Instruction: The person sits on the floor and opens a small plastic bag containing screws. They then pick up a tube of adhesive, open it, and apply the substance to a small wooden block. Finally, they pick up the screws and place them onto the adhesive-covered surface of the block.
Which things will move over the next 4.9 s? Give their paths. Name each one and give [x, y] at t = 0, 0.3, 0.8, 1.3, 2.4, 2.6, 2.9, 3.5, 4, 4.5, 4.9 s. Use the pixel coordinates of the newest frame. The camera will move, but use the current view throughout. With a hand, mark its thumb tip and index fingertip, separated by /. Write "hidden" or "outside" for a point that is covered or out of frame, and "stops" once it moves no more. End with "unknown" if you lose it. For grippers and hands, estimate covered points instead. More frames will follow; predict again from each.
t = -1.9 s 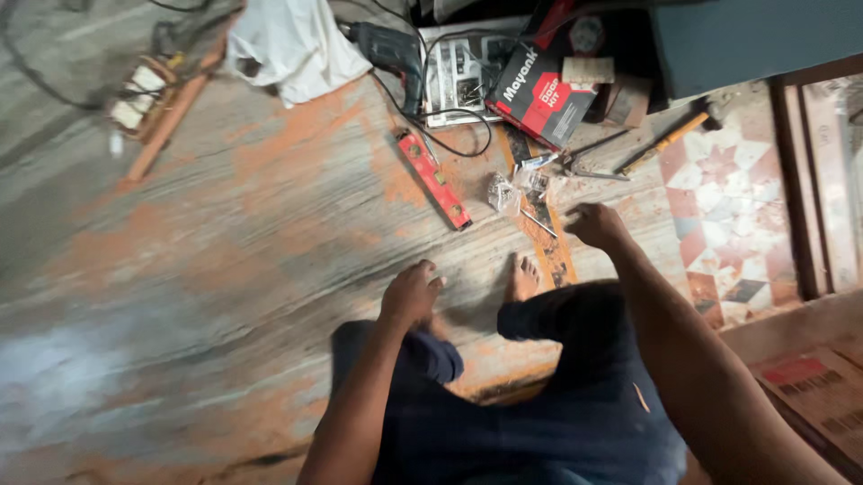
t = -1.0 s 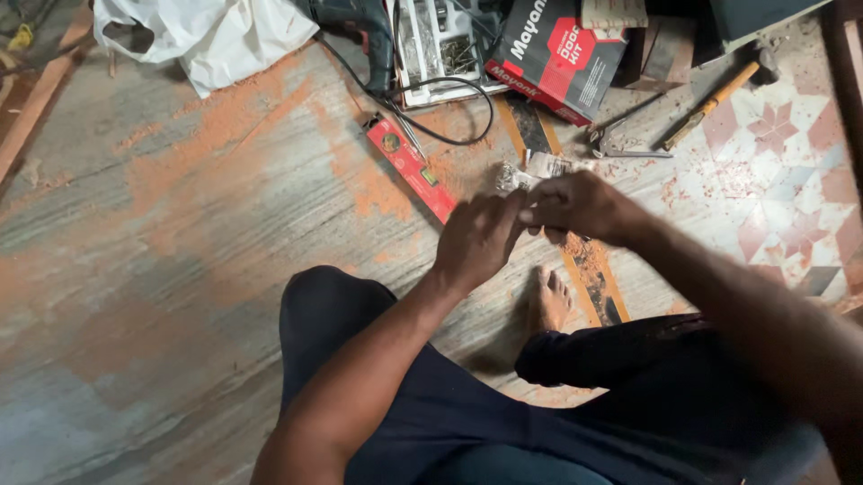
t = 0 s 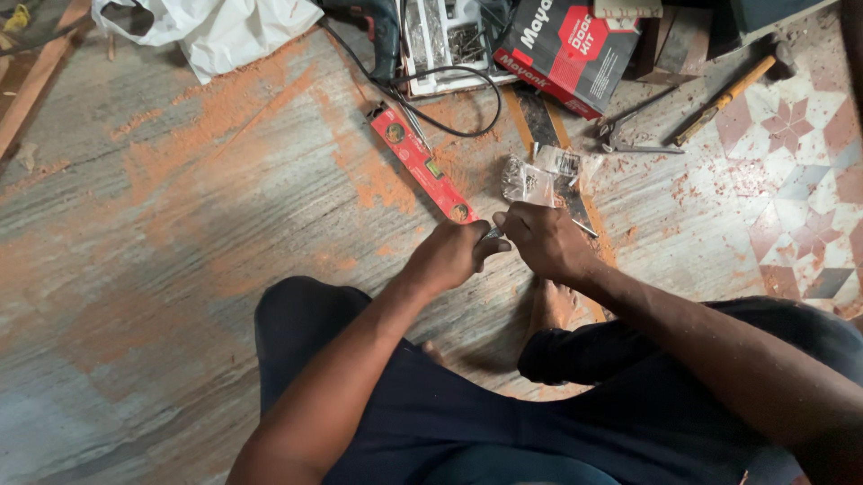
white-capped Araldite tube: [492, 234] [493, 232] [473, 223] [448, 211] [318, 201] [296, 225] [285, 239] [294, 234] [329, 219] [363, 237] [336, 237]
small wooden block: [674, 43] [674, 43] [674, 43] [674, 43] [399, 192] [350, 201] [348, 210] [346, 213] [352, 208] stops
grey and cream laminate card: [678, 40] [678, 40] [678, 40] hidden [382, 192] [325, 212] [327, 221] [325, 222] [423, 249] [444, 266] [444, 266]
small white tube cap: [505, 216] [497, 215] [484, 214] [452, 207] [318, 183] [297, 205] [288, 218] [292, 215] [330, 197] [382, 219] [386, 184]
left hand: [510, 245]/[488, 243] [507, 243]/[487, 243] [482, 230]/[482, 248] [457, 224]/[440, 244] [336, 195]/[345, 199] [318, 216]/[324, 226] [307, 227]/[314, 238] [312, 223]/[316, 234] [356, 224]/[359, 227] [386, 231]/[387, 230] [355, 234]/[347, 238]
right hand: [501, 218]/[517, 231] [502, 219]/[516, 231] [491, 221]/[492, 223] [664, 101]/[671, 93] [403, 214]/[392, 153] [346, 239]/[332, 185] [350, 235]/[352, 197] [335, 231]/[346, 198] [435, 251]/[425, 233] [376, 216]/[384, 218] [390, 190]/[383, 184]

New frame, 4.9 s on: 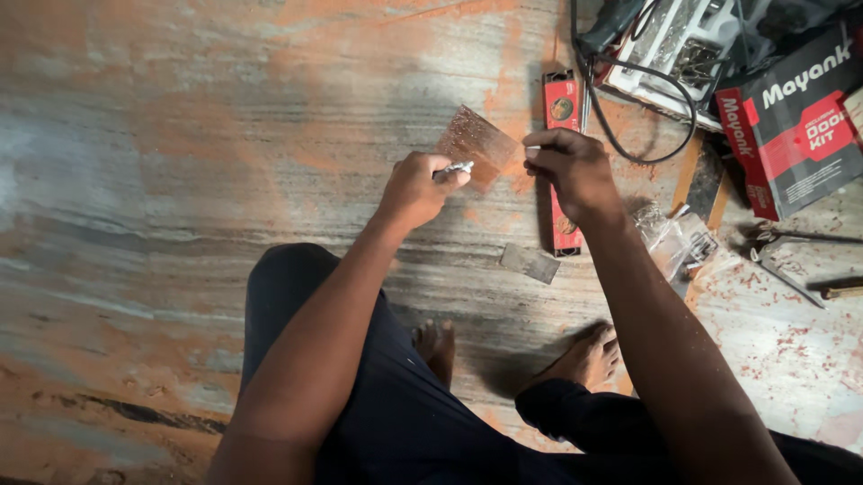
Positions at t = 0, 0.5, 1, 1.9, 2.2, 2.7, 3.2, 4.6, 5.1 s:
white-capped Araldite tube: [457, 168] [459, 159] [457, 158] [458, 159] [460, 162] [461, 165] [481, 170] [484, 170] [486, 177]
small white tube cap: [531, 148] hidden hidden hidden hidden hidden [537, 167] [507, 168] [508, 172]
left hand: [469, 177]/[456, 175] [463, 162]/[451, 167] [462, 158]/[450, 168] [464, 157]/[453, 165] [463, 164]/[449, 165] [464, 165]/[451, 163] [483, 178]/[476, 171] [488, 178]/[481, 180] [487, 181]/[483, 182]
right hand: [531, 156]/[527, 147] [516, 185]/[512, 178] [501, 192]/[496, 193] [504, 200]/[501, 198] [513, 203]/[510, 194] [527, 194]/[522, 188] [541, 176]/[539, 165] [506, 173]/[508, 170] [505, 164]/[506, 181]

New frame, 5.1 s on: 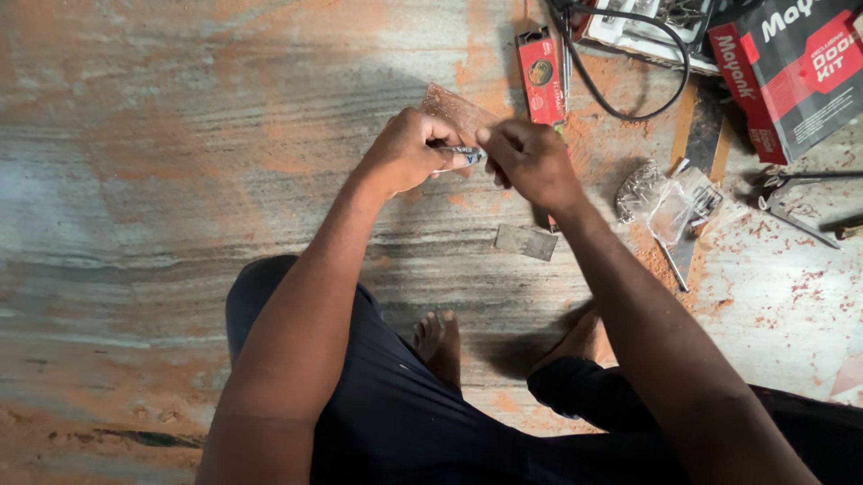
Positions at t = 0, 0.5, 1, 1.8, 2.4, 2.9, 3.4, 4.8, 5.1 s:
white-capped Araldite tube: [464, 155] [464, 159] [463, 143] [443, 119] [321, 50] [343, 72] hidden [361, 83] [361, 83]
small white tube cap: [487, 148] [489, 152] [478, 138] [462, 118] [327, 38] [353, 55] hidden [376, 59] [376, 59]
left hand: [466, 160]/[462, 161] [462, 164]/[462, 165] [465, 150]/[462, 139] [426, 118]/[429, 107] [326, 79]/[301, 35] [345, 95]/[333, 69] unknown
right hand: [483, 139]/[486, 156] [489, 160]/[486, 147] [490, 128]/[497, 152] [568, 113]/[537, 109] outside outside [855, 11]/outside [511, 154]/[506, 140] [507, 145]/[497, 138]

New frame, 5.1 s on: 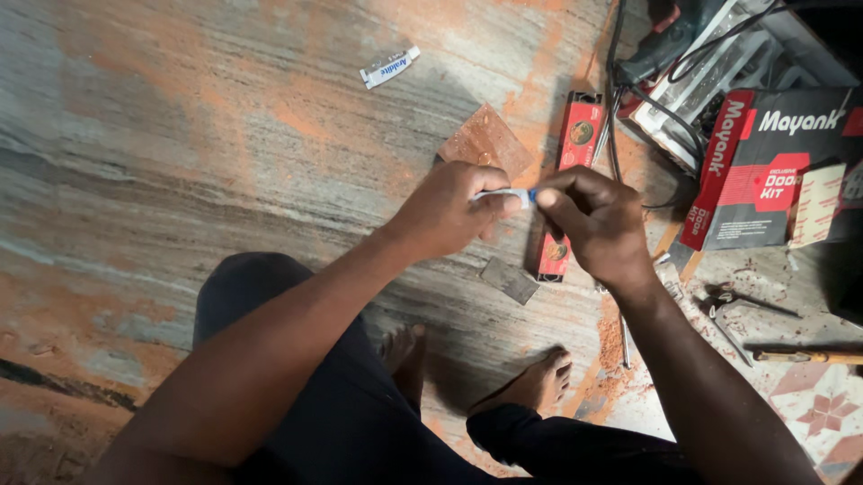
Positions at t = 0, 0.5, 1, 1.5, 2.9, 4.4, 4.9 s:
blue-capped adhesive tube: [504, 197] [481, 187] [462, 154] [465, 154] [485, 110] hidden hidden
left hand: [520, 198]/[505, 209] [496, 193]/[486, 196] [469, 155]/[456, 150] [469, 156]/[460, 153] [477, 117]/[466, 119] unknown
right hand: [542, 199]/[533, 188] [551, 173]/[546, 170] [554, 189]/[552, 189] [547, 190]/[544, 191] [479, 135]/[491, 126] unknown

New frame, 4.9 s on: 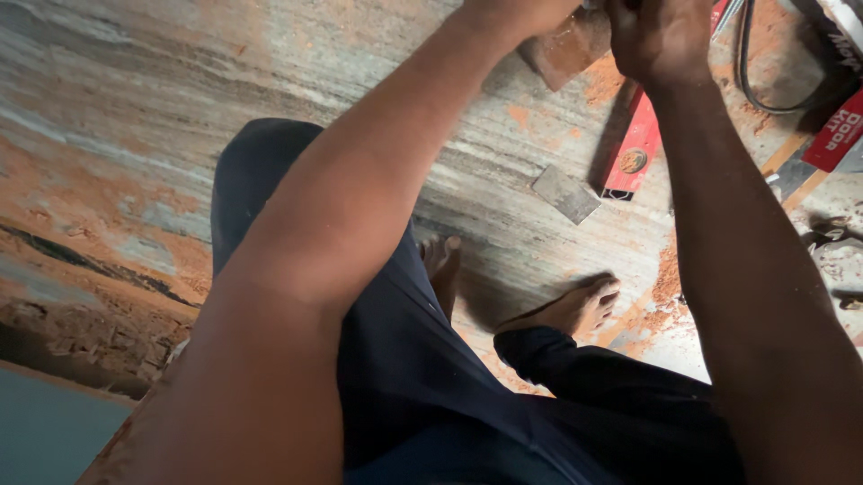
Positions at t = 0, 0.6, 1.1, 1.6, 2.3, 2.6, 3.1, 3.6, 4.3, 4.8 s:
blue-capped adhesive tube: hidden [682, 0] outside outside outside outside [725, 6] [709, 15] outside outside
small wooden block: [566, 51] [566, 51] [566, 51] [566, 51] [566, 51] [566, 51] [566, 51] [566, 51] [566, 51] [560, 11]
grey and cream laminate card: [565, 194] [565, 194] [565, 194] [565, 194] [565, 194] [565, 194] [565, 194] [565, 194] [553, 196] outside
small blue tube cap: hidden hidden [792, 36] outside outside [746, 8] [779, 22] [753, 38] outside outside

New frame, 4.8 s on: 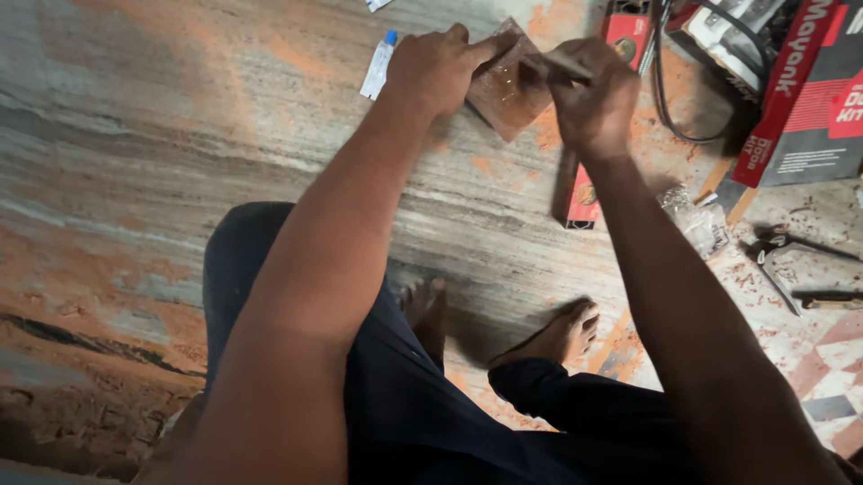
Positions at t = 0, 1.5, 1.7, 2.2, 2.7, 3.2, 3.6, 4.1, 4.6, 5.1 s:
small wooden block: [510, 81] [509, 80] [509, 77] [510, 78] [507, 79] [525, 71] [533, 85] [530, 80] [528, 77] [536, 87]
grey and cream laminate card: [560, 67] [518, 118] [532, 111] [497, 136] [544, 104] [579, 112] [600, 145] [555, 140] [541, 156] [557, 218]
left hand: [463, 68]/[512, 28] [461, 70]/[505, 36] [463, 64]/[501, 31] [466, 62]/[502, 28] [469, 67]/[497, 41] [485, 62]/[517, 28] [500, 63]/[530, 14] [483, 67]/[497, 32] [480, 59]/[487, 33] [516, 37]/[529, 19]
right hand: [547, 62]/[559, 54] [529, 157]/[516, 126] [542, 135]/[531, 114] [514, 145]/[501, 125] [550, 154]/[544, 123] [568, 131]/[574, 129] [599, 147]/[601, 148] [569, 162]/[563, 150] [555, 182]/[548, 160] [558, 217]/[565, 203]

